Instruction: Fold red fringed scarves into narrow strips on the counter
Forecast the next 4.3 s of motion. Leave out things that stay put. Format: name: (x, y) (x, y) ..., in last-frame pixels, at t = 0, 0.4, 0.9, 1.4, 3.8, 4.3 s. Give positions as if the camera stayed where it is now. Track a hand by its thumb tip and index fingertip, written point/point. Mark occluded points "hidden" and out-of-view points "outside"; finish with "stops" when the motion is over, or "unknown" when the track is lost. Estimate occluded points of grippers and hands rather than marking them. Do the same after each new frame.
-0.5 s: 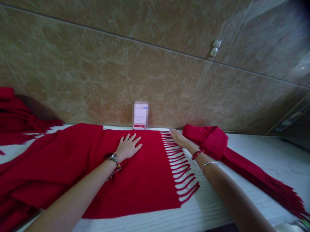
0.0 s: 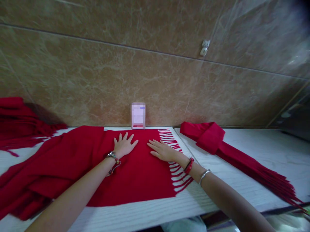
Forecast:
wide red fringed scarf: (103, 165) (103, 165) (101, 166) (100, 164) (86, 168) (85, 169)
left hand: (138, 140)/(133, 134) (107, 140)/(106, 133) (95, 144)/(96, 136) (106, 148)/(108, 141) (54, 148)/(58, 140) (85, 155)/(85, 146)
right hand: (150, 153)/(146, 145) (153, 151)/(149, 142) (148, 149)/(143, 141) (120, 160)/(121, 150) (137, 155)/(138, 144) (138, 154)/(138, 144)

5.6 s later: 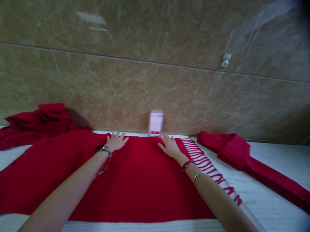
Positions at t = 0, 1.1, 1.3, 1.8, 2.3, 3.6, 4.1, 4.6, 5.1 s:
wide red fringed scarf: (115, 175) (112, 174) (111, 174) (111, 175) (108, 173) stops
right hand: (159, 145)/(159, 138) (155, 147)/(154, 140) (164, 146)/(163, 140) (158, 147)/(158, 141) (174, 145)/(173, 139) (164, 182)/(159, 166) (183, 167)/(179, 156) (188, 178)/(183, 165) (162, 159)/(161, 147)

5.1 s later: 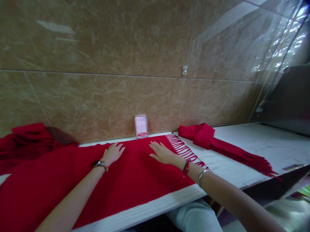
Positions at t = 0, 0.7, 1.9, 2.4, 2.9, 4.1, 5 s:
wide red fringed scarf: (103, 180) (104, 181) (104, 181) (104, 182) (106, 180) (109, 180) (110, 183)
right hand: (151, 156)/(150, 146) (155, 148)/(154, 141) (162, 145)/(160, 140) (159, 151)/(156, 146) (154, 155)/(149, 148) (117, 151)/(120, 146) (101, 154)/(104, 149)

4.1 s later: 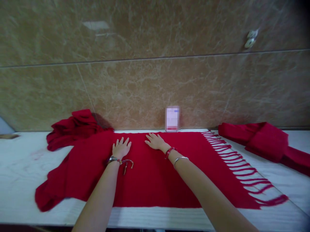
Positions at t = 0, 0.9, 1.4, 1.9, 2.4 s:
left hand: (130, 142)/(127, 138) (121, 143)/(120, 139) (121, 143)/(119, 139) (131, 138)/(128, 133) unknown
right hand: (146, 141)/(147, 135) (131, 141)/(133, 136) (170, 139)/(170, 134) unknown

